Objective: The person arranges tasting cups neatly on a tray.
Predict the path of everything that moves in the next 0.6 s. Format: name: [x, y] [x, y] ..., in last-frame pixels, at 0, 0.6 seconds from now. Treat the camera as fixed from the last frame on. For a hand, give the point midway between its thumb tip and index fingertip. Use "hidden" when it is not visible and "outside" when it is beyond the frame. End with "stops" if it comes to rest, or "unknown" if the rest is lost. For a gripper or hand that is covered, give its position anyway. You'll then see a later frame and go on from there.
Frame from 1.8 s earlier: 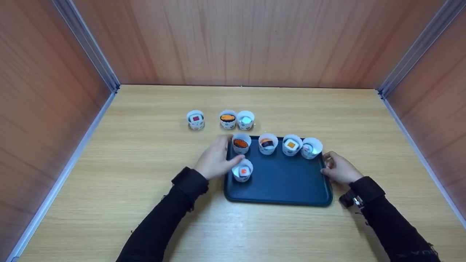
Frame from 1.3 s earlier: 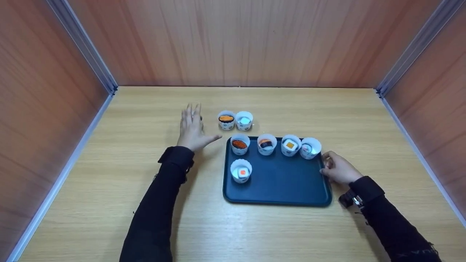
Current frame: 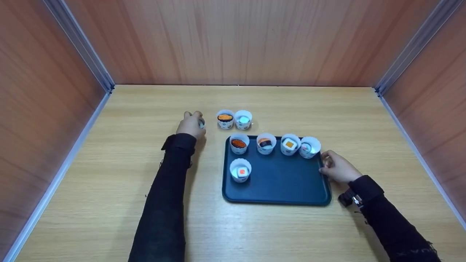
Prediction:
paper cup with red-centered square sushi: [199, 122] [207, 133]
left hand: [199, 122] [207, 133]

